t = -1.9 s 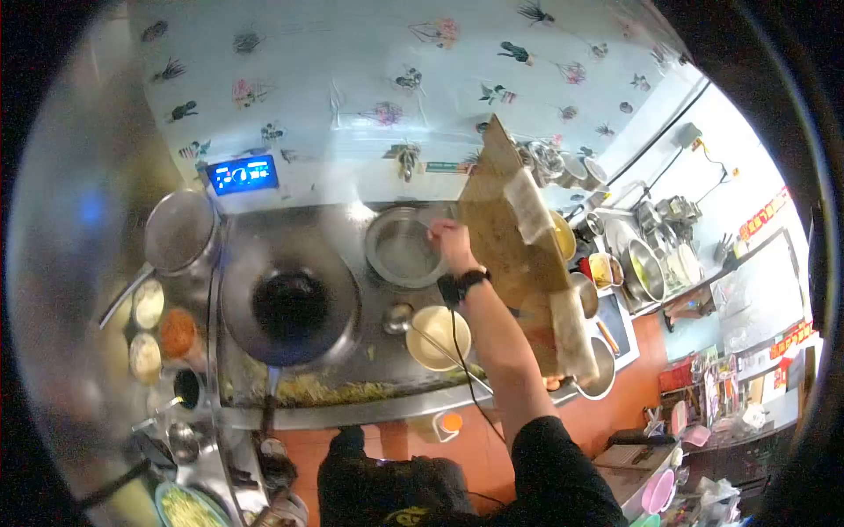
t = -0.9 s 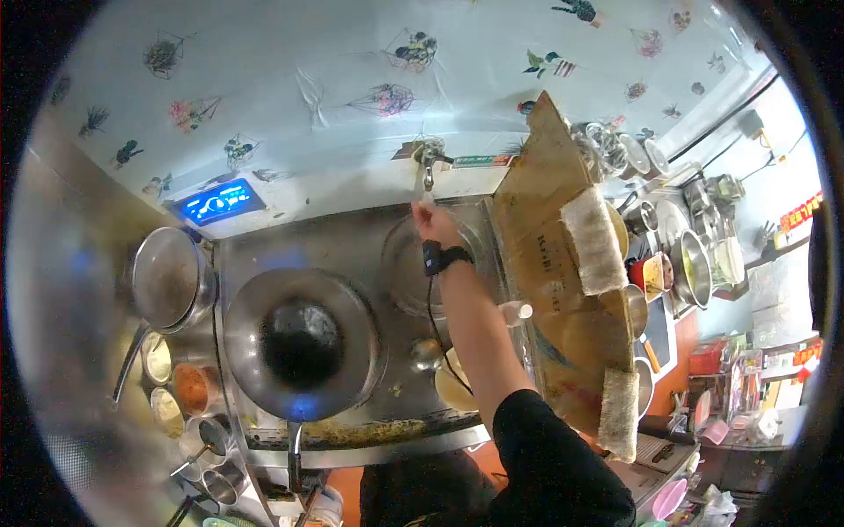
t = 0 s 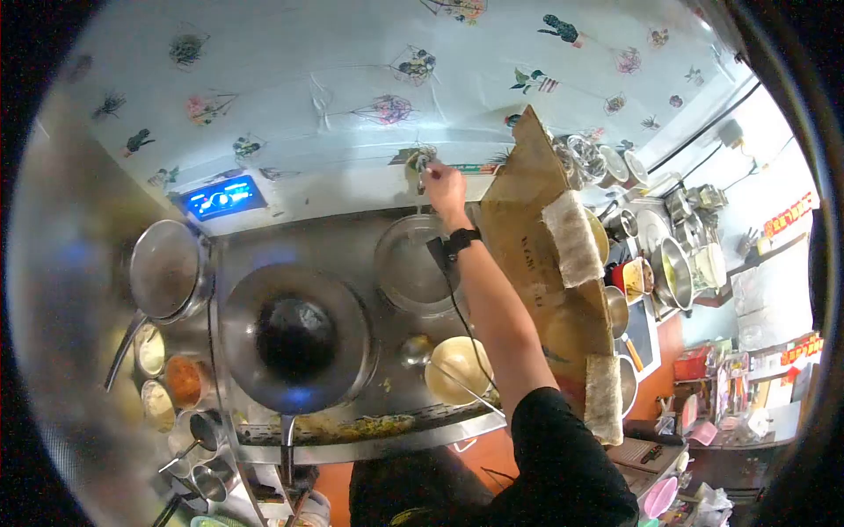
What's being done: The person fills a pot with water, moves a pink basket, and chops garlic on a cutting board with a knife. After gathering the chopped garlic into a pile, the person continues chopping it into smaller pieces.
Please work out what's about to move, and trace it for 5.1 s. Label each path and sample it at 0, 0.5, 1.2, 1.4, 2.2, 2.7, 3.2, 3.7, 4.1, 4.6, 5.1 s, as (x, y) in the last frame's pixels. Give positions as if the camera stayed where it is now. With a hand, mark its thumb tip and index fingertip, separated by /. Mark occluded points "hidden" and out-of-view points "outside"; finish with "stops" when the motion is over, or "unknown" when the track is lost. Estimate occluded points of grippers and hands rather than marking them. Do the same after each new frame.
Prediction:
pink plastic basket: (659, 497) (659, 497) (659, 497) (659, 497) (659, 497) (659, 497) (659, 497) (659, 497) (666, 498) outside outside
right hand: (428, 170)/(431, 165) (438, 300)/(439, 292) outside outside outside outside outside outside outside outside outside

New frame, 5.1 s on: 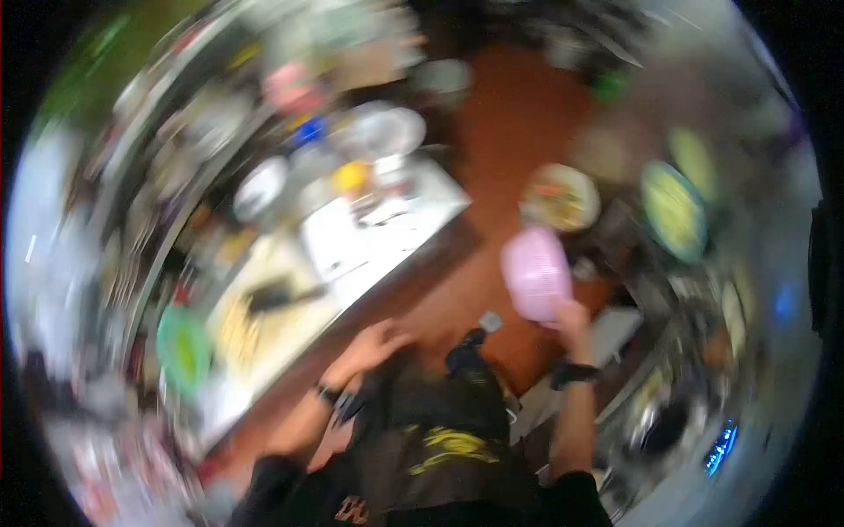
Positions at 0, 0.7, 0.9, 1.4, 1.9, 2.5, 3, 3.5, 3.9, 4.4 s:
pink plastic basket: (537, 274) (604, 121) (555, 97) outside outside outside outside outside hidden hidden
left hand: (405, 338)/(403, 325) (465, 155)/(461, 152) (467, 121)/(461, 122) (488, 7)/(487, 8) outside outside outside outside outside/(507, 1) (486, 49)/(481, 57)
right hand: (555, 307)/(548, 303) (610, 120)/(610, 134) (572, 107)/(575, 116) (530, 12)/(528, 10) outside outside outside outside outside (455, 5)/(449, 8)

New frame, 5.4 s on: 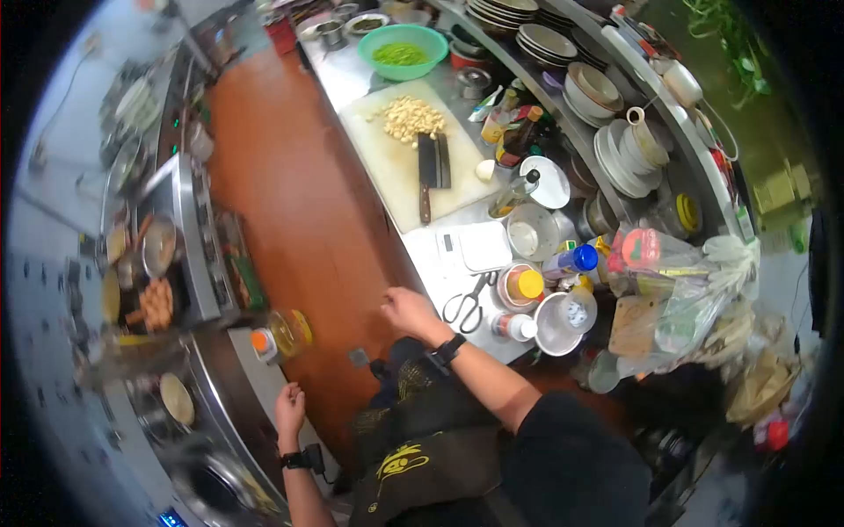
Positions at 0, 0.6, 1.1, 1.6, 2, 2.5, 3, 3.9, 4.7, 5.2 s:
cleaver with wooden handle: (431, 169) (430, 166) (412, 160) (403, 172) (406, 182) (410, 175) (408, 165) (411, 142) (422, 158) (408, 168)
left hand: (301, 393)/(297, 386) (322, 156)/(329, 139) (385, 124)/(403, 102) (389, 143)/(413, 135) (400, 145)/(415, 140) (417, 139)/(430, 132) (402, 139)/(421, 135) (401, 147)/(410, 142) (396, 138)/(419, 135) (388, 139)/(414, 136)
right hand: (385, 305)/(387, 295) (419, 198)/(428, 194) (386, 193)/(398, 190) (355, 190)/(366, 193) (353, 186)/(358, 192) (362, 184)/(366, 187) (376, 167)/(371, 175) (397, 152)/(385, 167) (396, 165)/(391, 181) (379, 178)/(379, 191)

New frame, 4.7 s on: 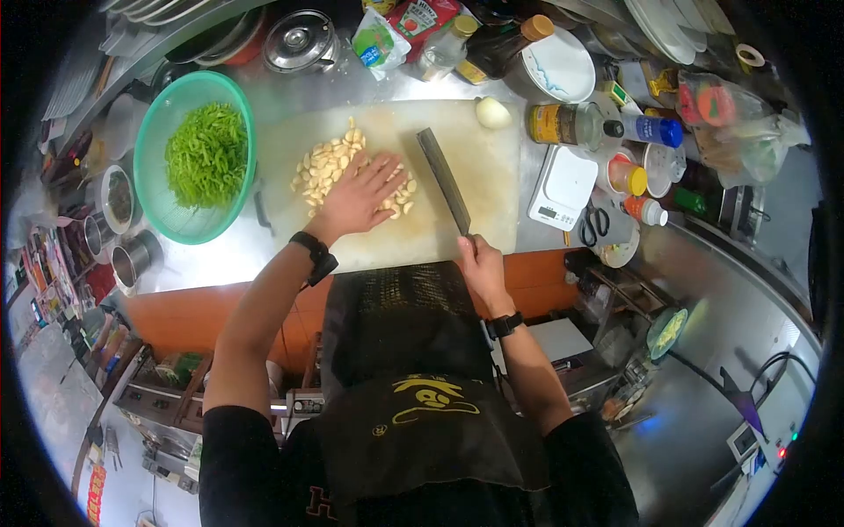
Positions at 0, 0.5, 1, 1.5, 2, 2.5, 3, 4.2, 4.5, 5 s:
cleaver with wooden handle: (444, 184) (452, 211) (466, 217) (450, 239) (459, 242) (459, 232) (475, 229) (458, 242) (465, 238) (479, 246)
pile of peeled garlic cloves: (338, 171) (343, 171) (345, 179) (348, 180) (348, 180) (348, 180) (345, 179) (345, 187) stops
left hand: (395, 210)/(404, 170) (391, 222)/(401, 179) (409, 242)/(416, 198) (447, 193)/(441, 150) (472, 198)/(468, 160) (441, 175)/(447, 142) (406, 219)/(410, 193) (470, 195)/(472, 158) (424, 211)/(424, 185) (414, 206)/(418, 192)
right hand: (459, 238)/(467, 247) (464, 265)/(474, 267) (475, 271)/(489, 277) (467, 281)/(484, 279) (466, 281)/(483, 281) (471, 284)/(484, 284) (479, 283)/(491, 289) (454, 285)/(467, 290) (462, 303)/(472, 313) (464, 304)/(477, 316)

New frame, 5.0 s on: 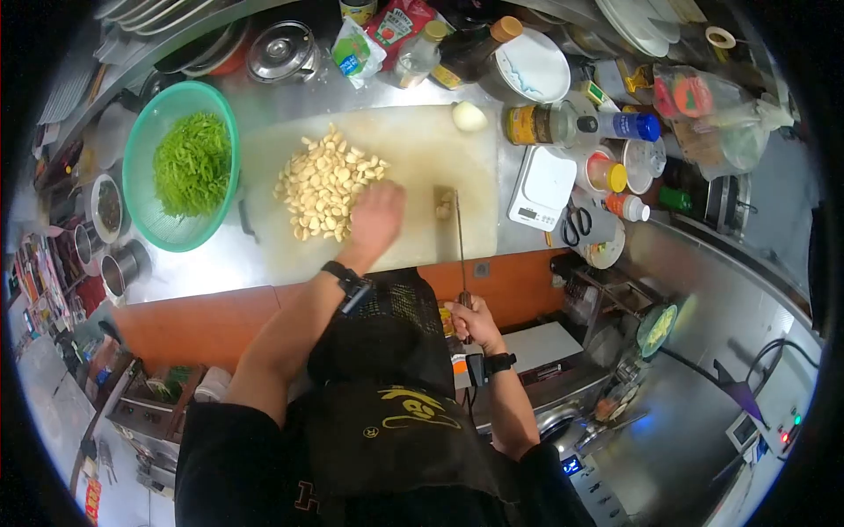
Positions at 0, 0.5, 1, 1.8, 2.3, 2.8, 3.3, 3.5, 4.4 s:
cleaver with wooden handle: (460, 244) (471, 240) (444, 244) (425, 241) (421, 253) (427, 250) (423, 253) (428, 255) (430, 242)
left hand: (395, 205)/(398, 190) (403, 216)/(409, 202) (459, 195)/(453, 162) (410, 186)/(409, 168) (436, 201)/(430, 166) (439, 214)/(433, 168) (437, 215)/(433, 179) (436, 233)/(439, 192) (364, 208)/(366, 187)
right hand: (447, 302)/(461, 314) (454, 297)/(462, 306) (441, 290)/(453, 289) (427, 294)/(439, 296) (427, 296)/(437, 295) (441, 296)/(446, 292) (434, 295)/(441, 293) (441, 295)/(445, 292) (446, 296)/(456, 297)

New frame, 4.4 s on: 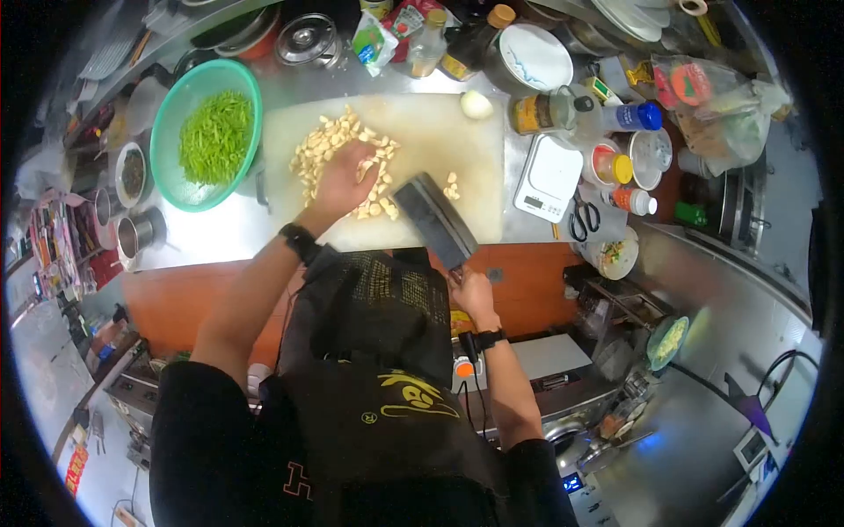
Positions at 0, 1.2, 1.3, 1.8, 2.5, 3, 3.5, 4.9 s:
cleaver with wooden handle: (437, 221) (479, 228) (493, 229) (468, 224) (450, 223) (428, 237) (423, 239) (427, 216)
left hand: (372, 174)/(376, 155) (398, 220)/(406, 208) (415, 221)/(427, 207) (372, 221)/(378, 208) (384, 197)/(388, 184) (443, 188)/(440, 153) (444, 188)/(442, 155) (449, 163)/(451, 130)
right hand: (449, 276)/(459, 279) (462, 277)/(471, 286) (470, 278)/(479, 288) (457, 274)/(468, 280) (449, 276)/(459, 281) (438, 288)/(448, 286) (426, 292)/(435, 295) (420, 273)/(428, 273)

